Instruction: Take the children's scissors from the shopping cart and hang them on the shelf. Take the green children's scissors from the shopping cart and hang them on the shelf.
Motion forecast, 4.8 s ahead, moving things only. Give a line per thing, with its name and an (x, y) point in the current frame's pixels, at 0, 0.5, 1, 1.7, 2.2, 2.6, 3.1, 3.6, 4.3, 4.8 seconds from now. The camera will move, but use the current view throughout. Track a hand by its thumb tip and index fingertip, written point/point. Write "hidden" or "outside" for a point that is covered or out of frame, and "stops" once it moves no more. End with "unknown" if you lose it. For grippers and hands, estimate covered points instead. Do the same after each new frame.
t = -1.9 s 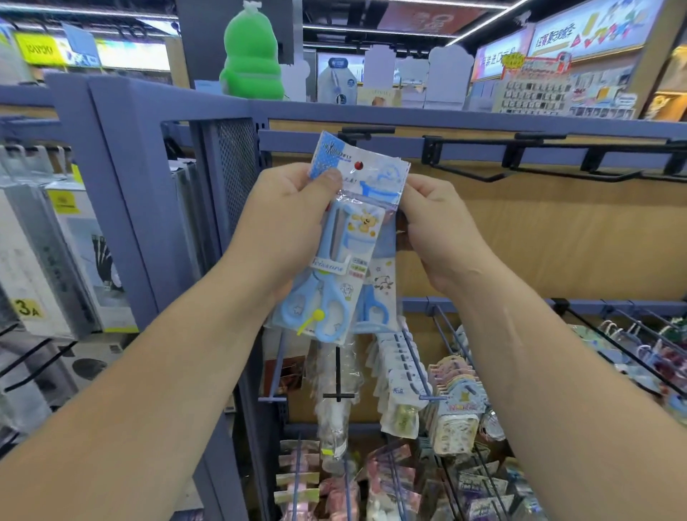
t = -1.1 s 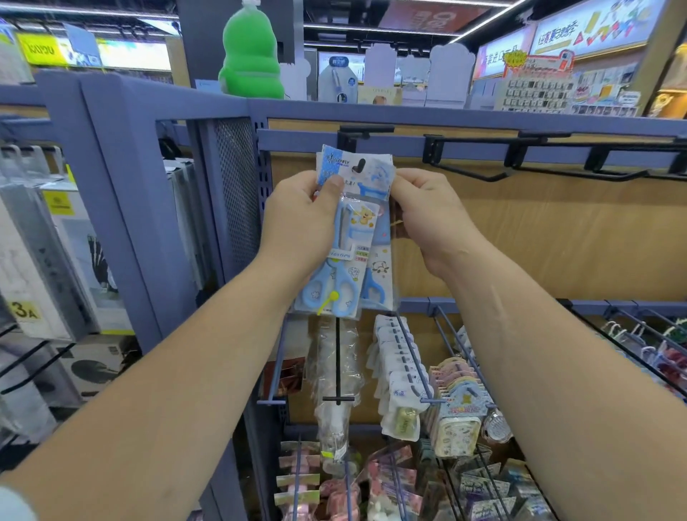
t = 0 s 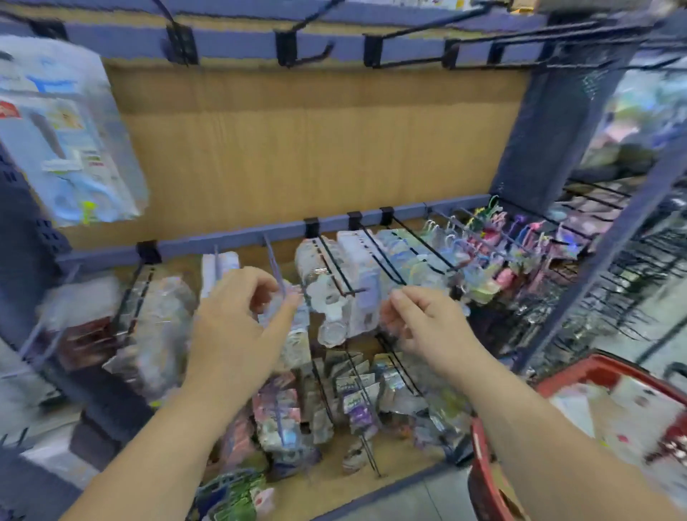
green Deli scissors pack: hidden hidden hidden hidden hidden (552, 433) (591, 440) (639, 454) (623, 449) outside
orange and teal scissors pack: hidden hidden hidden hidden hidden hidden (573, 448) (585, 437) (563, 444) outside
left hand: (290, 295)/(276, 302) (563, 449)/(537, 419) (555, 456)/(533, 437) (560, 441)/(529, 444) (601, 426)/(564, 428) (562, 447)/(552, 443) (586, 437)/(543, 447) (619, 443)/(582, 437) (607, 455)/(560, 443) outside
right hand: (394, 293)/(383, 320) (638, 473)/(653, 499) (648, 462)/(660, 464) (599, 426)/(602, 432) (587, 440)/(567, 427) (578, 454)/(564, 430) (598, 455)/(587, 425) (642, 463)/(620, 435) (619, 451)/(603, 432) outside/(429, 489)

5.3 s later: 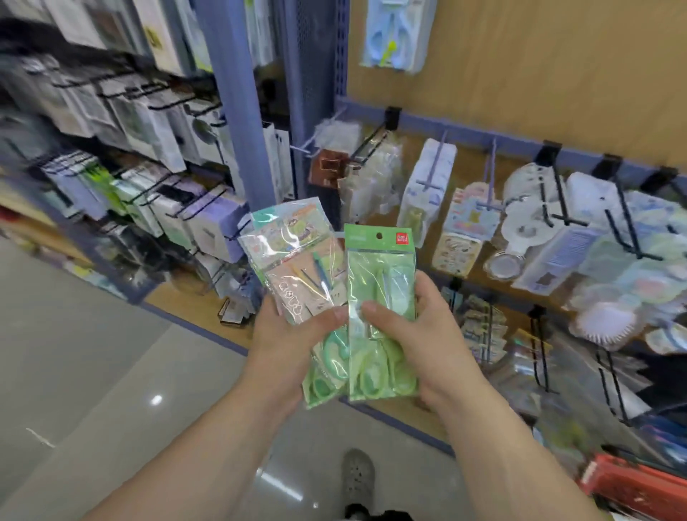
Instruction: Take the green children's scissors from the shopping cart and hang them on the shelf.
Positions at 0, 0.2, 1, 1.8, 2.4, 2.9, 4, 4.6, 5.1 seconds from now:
green Deli scissors pack: (381, 312) (389, 246) (383, 45) outside outside stops
orange and teal scissors pack: (306, 285) (306, 234) (274, 67) (279, 34) (303, 40) (338, 35) outside outside outside
lime green scissors pack with teal header: hidden (276, 139) outside outside outside outside (295, 7) outside (304, 1)
pink Deli scissors pack: hidden hidden hidden hidden hidden (283, 9) (253, 0) outside outside
left hand: (345, 319)/(326, 288) (345, 250)/(309, 222) (305, 95)/(276, 61) (287, 60)/(283, 25) (310, 63)/(310, 31) (345, 45)/(342, 31) (303, 34)/(304, 13) (300, 31)/(296, 4) (307, 31)/(314, 8)
right hand: (364, 309)/(378, 280) (374, 249)/(390, 208) outside/(405, 2) outside outside (330, 4)/(352, 19) outside outside outside

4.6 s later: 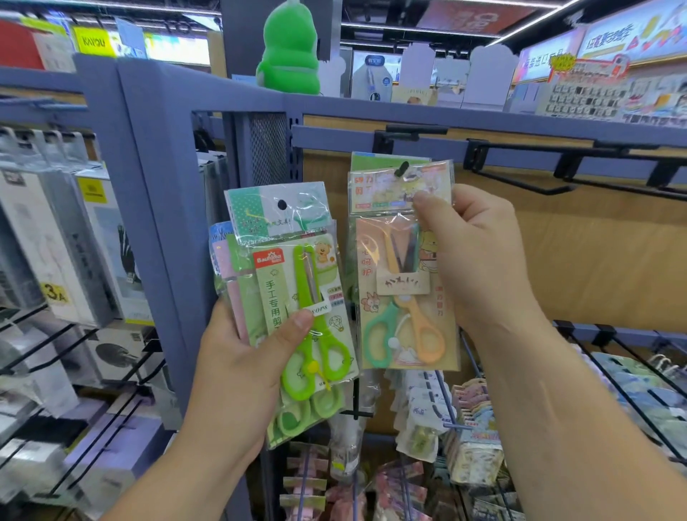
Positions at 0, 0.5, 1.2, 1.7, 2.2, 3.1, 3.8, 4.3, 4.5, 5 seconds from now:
orange and teal scissors pack: (404, 266) (394, 194) (394, 194) (394, 194) (394, 194) hidden hidden hidden hidden hidden
lime green scissors pack with teal header: (298, 292) (314, 298) (353, 303) (365, 312) (404, 278) (391, 243) (397, 212) (397, 212) (397, 212) hidden
green Deli scissors pack: (304, 414) (307, 425) (304, 333) (310, 320) (310, 344) (310, 346) (356, 365) (376, 349) (406, 288) (407, 258)
pink Deli scissors pack: (229, 281) (247, 277) (270, 289) (274, 289) (251, 289) (239, 304) (294, 309) (311, 353) (311, 346) (297, 336)
light blue children's scissors pack: (220, 231) (241, 229) (260, 248) (267, 248) (241, 244) (223, 248) (281, 258) (271, 255) (259, 243) (245, 235)
green Deli scissors pack: hidden hidden (248, 280) (255, 281) (229, 277) (210, 288) (261, 292) (253, 285) (232, 279) (215, 272)
blue scissors pack with bear header: hidden hidden hidden hidden (309, 232) (296, 226) (340, 243) (321, 237) (307, 228) (293, 217)
left hand: (305, 320)/(286, 278) (317, 323)/(309, 281) (321, 309)/(332, 289) (319, 307)/(336, 296) (303, 298)/(309, 285) (294, 314)/(303, 292) (337, 322)/(346, 301) (303, 300)/(324, 293) (284, 293)/(302, 284) (268, 289)/(284, 280)
right hand: (421, 191)/(408, 215) (377, 222)/(394, 221) (352, 283)/(365, 259) (389, 259)/(382, 241) (433, 192)/(407, 205) (417, 184)/(432, 222) (360, 295)/(364, 293) (387, 270)/(373, 273) (430, 196)/(420, 229) (425, 170)/(418, 205)

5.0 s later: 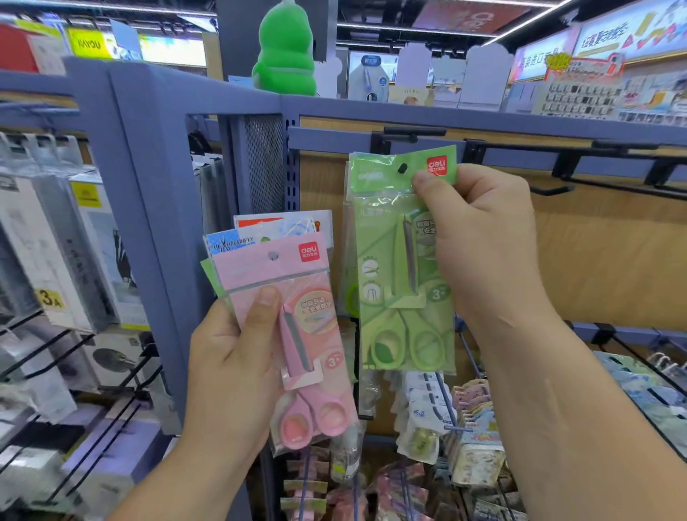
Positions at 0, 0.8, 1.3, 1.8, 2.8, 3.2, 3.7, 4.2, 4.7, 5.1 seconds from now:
green Deli scissors pack: (406, 260) (389, 213) (389, 213) (389, 213) hidden hidden hidden hidden hidden hidden
pink Deli scissors pack: (295, 342) (305, 344) (346, 356) (407, 314) (399, 209) (399, 209) (399, 209) hidden hidden hidden
light blue children's scissors pack: (242, 238) (268, 235) (286, 266) (315, 337) (308, 334) (336, 345) (379, 332) (413, 261) (389, 250) (391, 244)
green Deli scissors pack: (211, 276) (233, 270) (268, 282) (256, 278) (236, 271) (277, 290) (312, 356) (303, 347) (295, 340) (306, 340)
blue scissors pack with bear header: (290, 220) (305, 222) (330, 236) (309, 230) (300, 218) (331, 234) (309, 243) (302, 233) (288, 229) (290, 225)
left hand: (266, 293)/(282, 284) (285, 290)/(304, 280) (317, 299)/(331, 290) (288, 285)/(312, 288) (274, 286)/(299, 279) (319, 303)/(336, 300) (297, 301)/(326, 294) (276, 293)/(306, 292) (265, 295)/(294, 291) (280, 289)/(303, 286)
right hand: (423, 171)/(417, 206) (327, 269)/(356, 277) (361, 299)/(350, 293) (426, 230)/(408, 258) (428, 199)/(454, 203) (346, 301)/(371, 311) (400, 275)/(386, 265) (432, 186)/(413, 189) (409, 192)/(406, 215) (422, 228)/(432, 235)

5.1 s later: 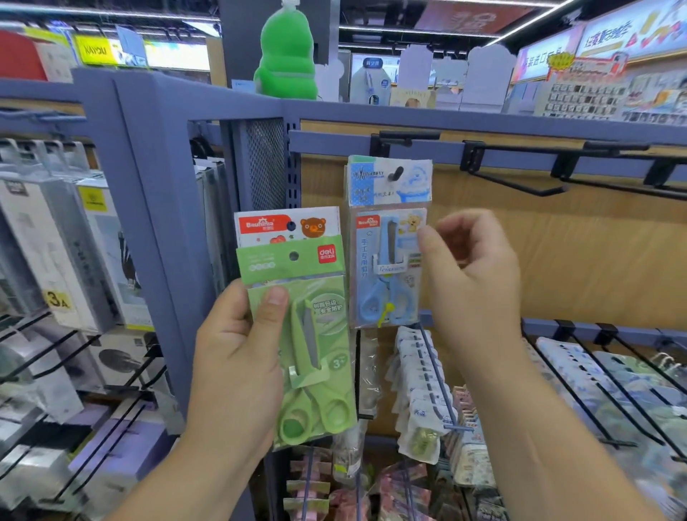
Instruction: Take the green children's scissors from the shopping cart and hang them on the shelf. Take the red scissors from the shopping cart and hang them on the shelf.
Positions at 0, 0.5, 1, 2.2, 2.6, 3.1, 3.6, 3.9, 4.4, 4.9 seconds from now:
green Deli scissors pack: (304, 339) (366, 347) (414, 264) (418, 277) (418, 277) (418, 277) (418, 277) hidden hidden hidden
blue scissors pack with bear header: (288, 227) (305, 277) (305, 322) (351, 248) (350, 246) (387, 251) (387, 250) (387, 250) hidden hidden
left hand: (277, 289)/(300, 286) (310, 287)/(324, 272) (289, 285)/(308, 286) (359, 160)/(366, 194) (359, 162)/(345, 199) (371, 206)/(360, 214) (372, 333)/(353, 341) (532, 469)/(509, 473) outside outside
right hand: (419, 229)/(428, 236) (395, 264)/(375, 266) (421, 166)/(416, 196) (424, 195)/(417, 216) (427, 196)/(418, 217) (435, 201)/(418, 218) (494, 301)/(479, 323) (666, 490)/outside outside outside

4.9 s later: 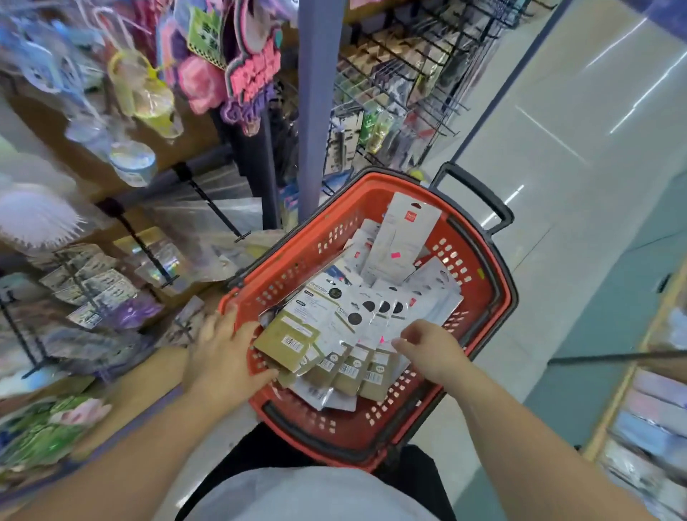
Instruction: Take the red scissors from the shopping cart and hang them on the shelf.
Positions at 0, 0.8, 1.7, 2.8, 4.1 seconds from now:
stack of red and gold scissors packs: (333, 333) (333, 321) (324, 340) (321, 324) (325, 338)
left hand: (284, 368)/(260, 318) (334, 340)/(293, 314) (282, 313)/(307, 330) (324, 337)/(295, 325) (345, 329)/(323, 319)
right hand: (392, 338)/(401, 338) (368, 311)/(379, 275) (336, 322)/(316, 309) (336, 311)/(330, 278) (317, 301)/(316, 304)

